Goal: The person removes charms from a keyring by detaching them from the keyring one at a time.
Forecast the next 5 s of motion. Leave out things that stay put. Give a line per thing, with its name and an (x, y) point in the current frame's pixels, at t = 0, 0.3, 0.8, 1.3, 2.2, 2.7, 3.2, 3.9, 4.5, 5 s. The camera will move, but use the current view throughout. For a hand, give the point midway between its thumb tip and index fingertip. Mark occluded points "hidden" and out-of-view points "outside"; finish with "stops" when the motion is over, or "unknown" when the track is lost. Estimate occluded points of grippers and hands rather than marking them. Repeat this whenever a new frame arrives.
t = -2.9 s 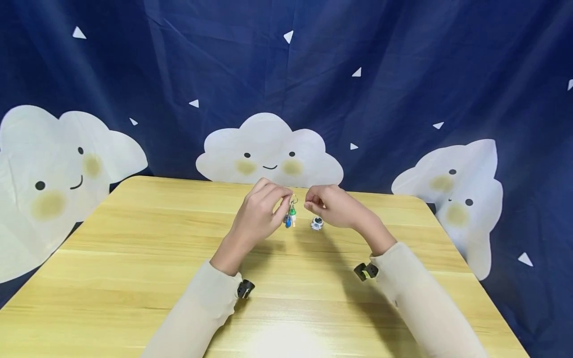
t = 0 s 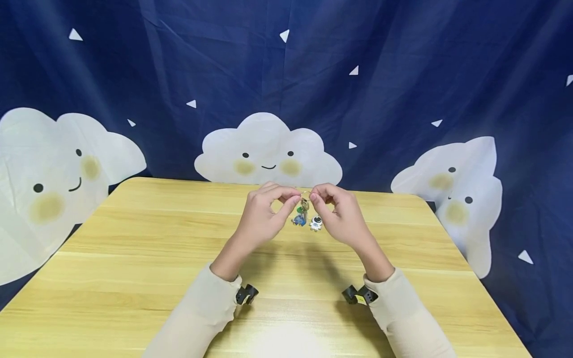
blue charm: (299, 220) (302, 226) (304, 230) (291, 228) (293, 221) (297, 227) (294, 222) (296, 225) (295, 224) (293, 222)
green and white charm: (301, 212) (304, 216) (304, 220) (292, 218) (290, 215) (294, 221) (291, 217) (293, 219) (291, 217) (288, 215)
right hand: (310, 199) (312, 202) (311, 207) (303, 211) (302, 204) (303, 205) (303, 204) (301, 205) (300, 203) (295, 209)

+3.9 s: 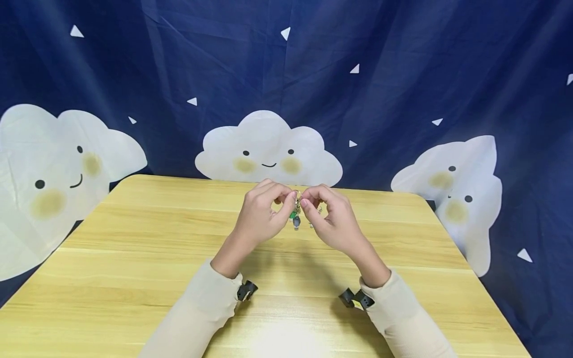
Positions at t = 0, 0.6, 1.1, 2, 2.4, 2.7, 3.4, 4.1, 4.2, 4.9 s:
blue charm: (296, 222) (295, 221) (292, 219) (295, 218) (298, 218) (300, 214) (307, 213) (306, 213) (307, 213) (311, 213)

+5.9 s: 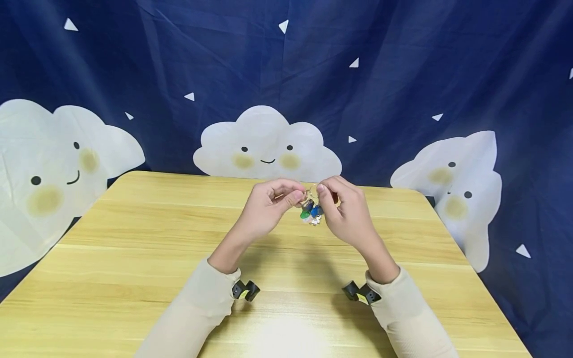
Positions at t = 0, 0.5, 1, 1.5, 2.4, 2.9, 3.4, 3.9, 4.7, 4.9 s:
blue charm: (316, 211) (315, 212) (311, 214) (311, 215) (314, 208) (313, 212) (314, 210) (313, 214) (303, 213) (303, 214)
left hand: (303, 193) (305, 196) (299, 191) (299, 194) (307, 200) (303, 203) (298, 198) (296, 197) (291, 191) (290, 190)

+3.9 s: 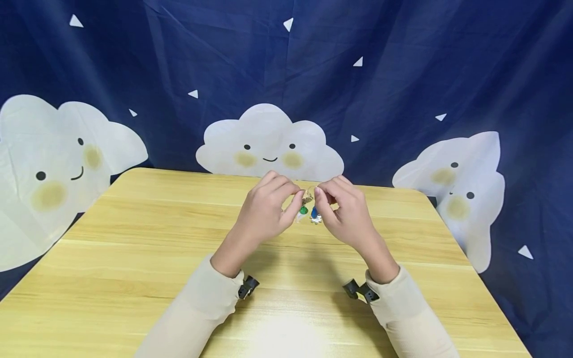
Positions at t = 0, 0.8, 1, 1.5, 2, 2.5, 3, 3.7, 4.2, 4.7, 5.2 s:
gold keyring with clasp: (306, 196) (301, 194) (301, 193) (301, 192) (300, 192) (301, 192) (301, 193) (300, 192) (300, 192) (299, 191) (294, 187)
blue charm: (315, 212) (305, 211) stops
left hand: (299, 195) (294, 189) (293, 188) (294, 186) (294, 187) (293, 185) (296, 188) (294, 187) (294, 187) (293, 186) (288, 183)

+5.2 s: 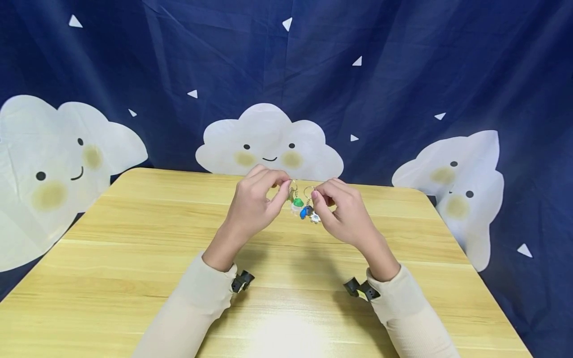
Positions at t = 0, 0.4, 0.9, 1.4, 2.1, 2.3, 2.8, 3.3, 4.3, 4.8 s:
blue charm: (305, 212) (299, 214) (298, 221) (292, 227) (288, 214) stops
right hand: (313, 200) (307, 204) (304, 214) (301, 215) (301, 203) (300, 203) (302, 202) (298, 190) (296, 202) (288, 197)

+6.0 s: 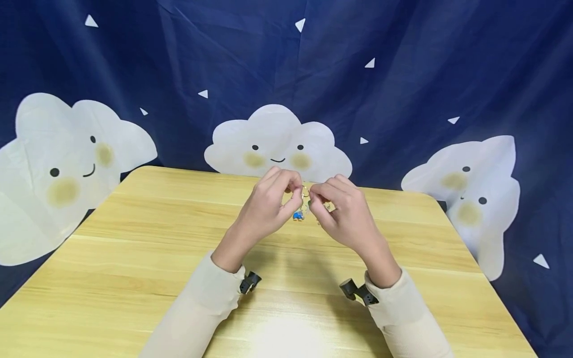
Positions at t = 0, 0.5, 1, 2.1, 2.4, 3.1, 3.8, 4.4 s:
left hand: (295, 189) (297, 190) (301, 189) (300, 183) (302, 184) (305, 181) (302, 181) (307, 182)
right hand: (313, 196) (315, 198) (319, 195) (316, 197) (317, 197) (319, 190) (317, 192) (322, 188)

